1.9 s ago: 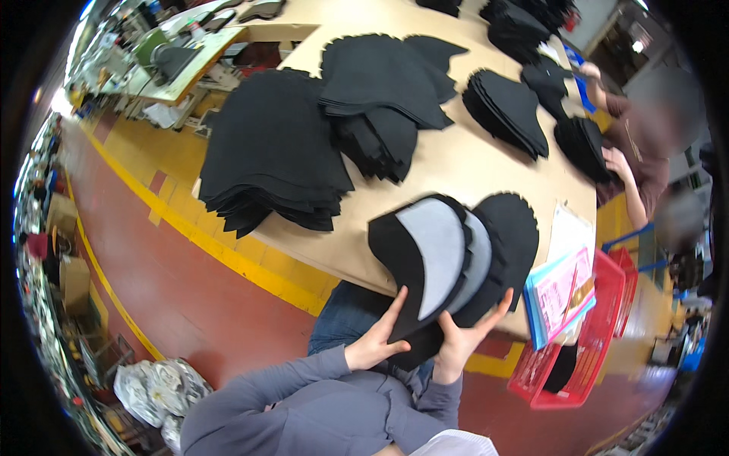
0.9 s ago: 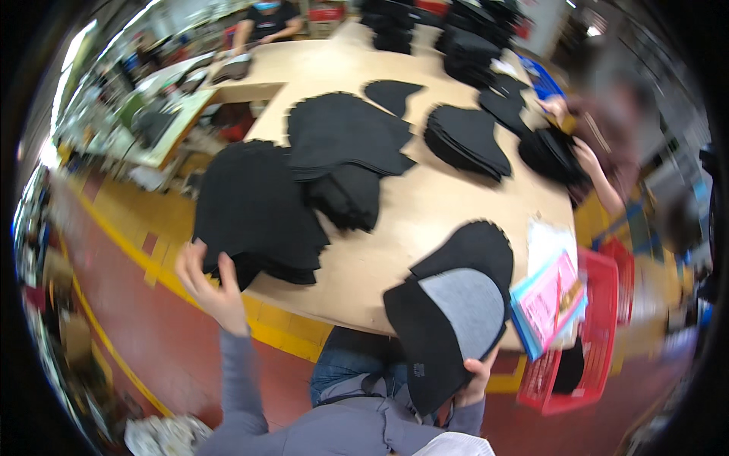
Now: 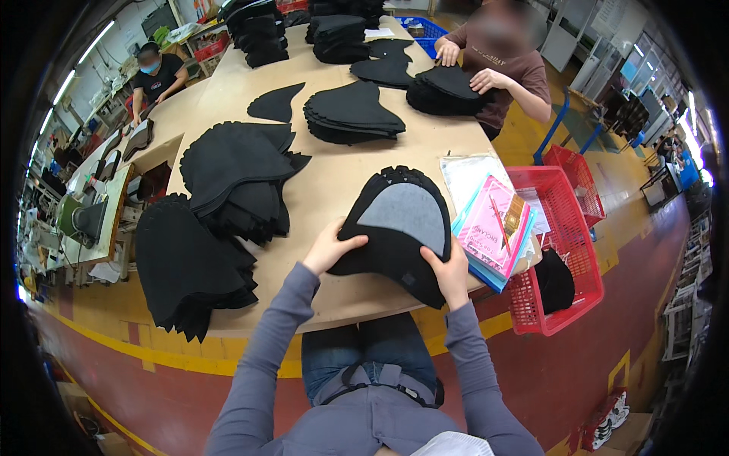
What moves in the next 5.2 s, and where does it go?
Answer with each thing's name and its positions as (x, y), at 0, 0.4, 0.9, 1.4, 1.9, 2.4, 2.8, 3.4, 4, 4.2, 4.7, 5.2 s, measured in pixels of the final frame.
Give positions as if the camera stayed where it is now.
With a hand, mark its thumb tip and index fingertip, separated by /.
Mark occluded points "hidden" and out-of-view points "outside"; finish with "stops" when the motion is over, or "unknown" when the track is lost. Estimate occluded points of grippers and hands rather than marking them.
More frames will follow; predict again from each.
stack of black fabric panels with grey patch: (393, 237) (391, 249) (373, 242) (355, 270) (351, 258) (358, 269) (357, 267) (357, 267) (357, 267) (357, 267) (361, 278) (358, 327)
light grey tying strip: hidden hidden hidden hidden hidden hidden hidden hidden (371, 313) (363, 310) (363, 279) (365, 333)
left hand: (365, 240)/(353, 220) (362, 237)/(363, 245) (329, 296)/(314, 240) (322, 289)/(310, 257) (311, 281)/(304, 262) (309, 278)/(317, 281) (262, 266)/(259, 258) (252, 272)/(255, 265) (360, 330)/(377, 295) (291, 330)/(304, 319) (309, 289)/(315, 291) (320, 334)/(329, 327)
right hand: (421, 251)/(442, 232) (422, 252)/(419, 261) (397, 292)/(431, 229) (394, 276)/(405, 242) (381, 280)/(398, 245) (442, 254)/(435, 252) (522, 301)/(524, 302) (550, 288)/(545, 291) (398, 317)/(386, 310) (432, 297)/(429, 292) (414, 273)/(405, 277) (411, 318)/(398, 315)

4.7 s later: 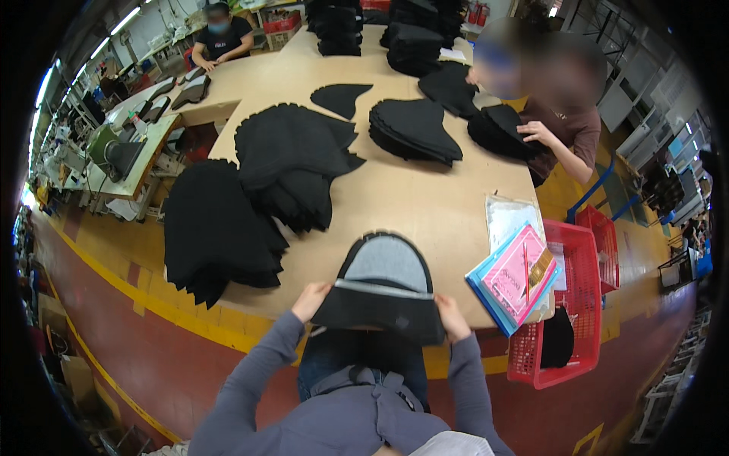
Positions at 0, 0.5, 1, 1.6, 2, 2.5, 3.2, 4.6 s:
stack of black fabric panels with grey patch: (383, 290) (369, 335) (393, 307) (393, 299) stops
light grey tying strip: (384, 291) (372, 342) (484, 304) (469, 282) (357, 280) (378, 293) (380, 310) (386, 286)
left hand: (329, 287)/(333, 291) (327, 332)/(338, 327) (339, 299)/(353, 298) (366, 301)/(382, 278) (380, 288)/(385, 296) (364, 299)/(365, 298) (350, 295)/(351, 295) (366, 289)/(367, 281)
right hand: (433, 298)/(423, 299) (419, 340)/(407, 333) (446, 325)/(430, 325) (460, 294)/(465, 305) (363, 316)/(366, 319) (388, 280)/(388, 280) (376, 299)/(377, 308) (373, 287)/(374, 283)

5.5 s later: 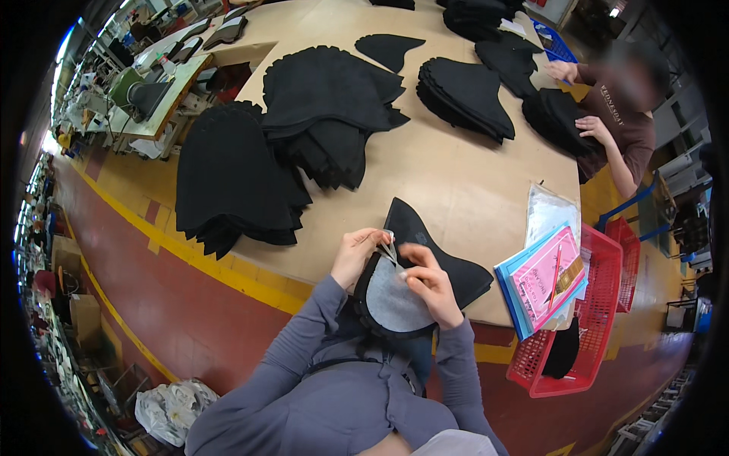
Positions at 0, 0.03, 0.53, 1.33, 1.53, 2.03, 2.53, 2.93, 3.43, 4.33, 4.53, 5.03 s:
stack of black fabric panels with grey patch: (416, 274) (416, 274) (416, 274) (421, 277) (410, 290) (180, 53) (259, 42) (258, 73) stops
stack of black fabric panels: (237, 177) (237, 177) (237, 177) (237, 177) (237, 177) (237, 177) (237, 177) (237, 177) (227, 177) (301, 265) (314, 279) (426, 264)
light grey tying strip: (391, 253) (388, 254) (381, 255) (414, 267) (396, 284) (165, 68) (248, 45) (258, 78) stops
left hand: (380, 230)/(388, 241) (376, 228)/(385, 241) (362, 222)/(366, 233) (386, 262)/(387, 257) (373, 280)/(383, 285) (163, 72)/(202, 54) (242, 37)/(255, 38) (210, 57)/(215, 49) (211, 182)/(193, 175) (286, 283)/(269, 251) (300, 300)/(278, 265) (389, 279)/(391, 226)
right hand: (406, 281)/(405, 284) (405, 277)/(403, 283) (403, 266)/(418, 283) (461, 296)/(472, 290) (450, 298)/(477, 280) (390, 184)/(403, 165) (379, 211)/(382, 205) (378, 208)/(378, 206) (281, 181)/(295, 154) (328, 281)/(340, 249) (345, 302)/(358, 263) (441, 292)/(485, 242)

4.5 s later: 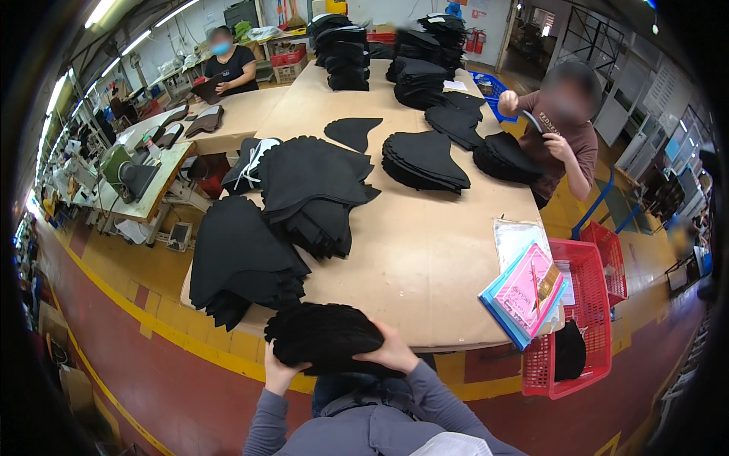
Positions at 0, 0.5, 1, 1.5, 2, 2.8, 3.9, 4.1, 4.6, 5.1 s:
stack of black fabric panels: (325, 337) (420, 304) (412, 292) (388, 281) (405, 296) (386, 289) (362, 307) (360, 301) (354, 295) (341, 290)
left hand: (313, 362)/(288, 333) (390, 328)/(384, 280) (383, 313)/(362, 263) (364, 329)/(367, 296) (390, 315)/(382, 291) (383, 323)/(347, 259) (361, 330)/(317, 275) (358, 324)/(321, 266) (353, 320)/(310, 265) (347, 314)/(309, 265)
right hand: (356, 355)/(361, 320) (438, 329)/(464, 277) (426, 316)/(439, 274) (456, 311)/(457, 279) (477, 288)/(457, 272) (457, 290)/(441, 268) (426, 289)/(410, 271) (478, 289)/(471, 274) (417, 284)/(407, 264) (316, 319)/(337, 253)

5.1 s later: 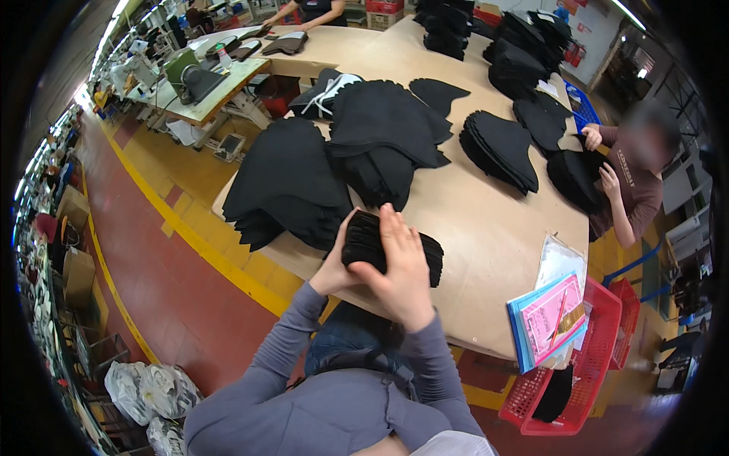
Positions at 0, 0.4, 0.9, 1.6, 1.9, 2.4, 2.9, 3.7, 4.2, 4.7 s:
stack of black fabric panels: (390, 249) (390, 253) (386, 266) (402, 270) (418, 277) (457, 286) (438, 265) (402, 260) (419, 278) (420, 278)
left hand: (381, 273)/(360, 210) (383, 281)/(364, 217) (384, 287)/(365, 220) (364, 274)/(371, 249) (364, 290)/(387, 260) (395, 311)/(421, 302) (399, 320)/(418, 280) (390, 318)/(392, 291) (394, 340)/(391, 292) (394, 336)/(391, 295)
right hand: (351, 269)/(399, 208) (326, 284)/(361, 208) (347, 289)/(384, 226) (420, 315)/(438, 293) (446, 320)/(462, 291) (500, 297)/(495, 261) (473, 270)/(463, 241) (438, 279)/(450, 264) (441, 296)/(450, 285) (449, 300)/(466, 282)

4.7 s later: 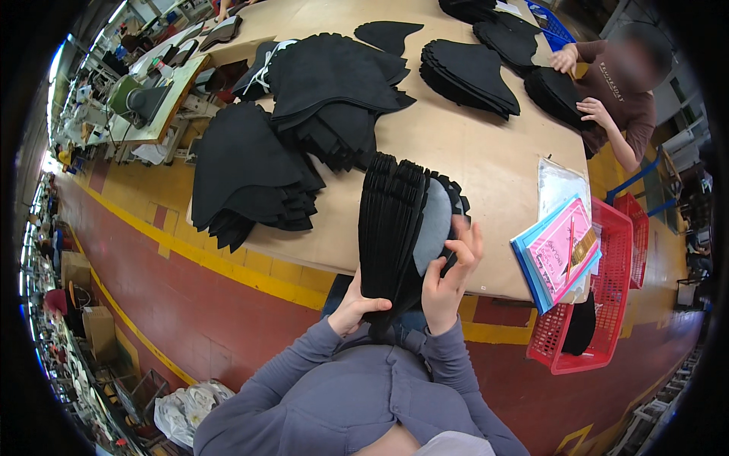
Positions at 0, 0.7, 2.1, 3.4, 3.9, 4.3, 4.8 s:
right hand: (442, 255)/(455, 233) (422, 255)/(438, 236) (422, 258)/(434, 245) (410, 259)/(426, 239) (399, 258)/(417, 241) (404, 259)/(419, 245) (402, 261)/(414, 258)

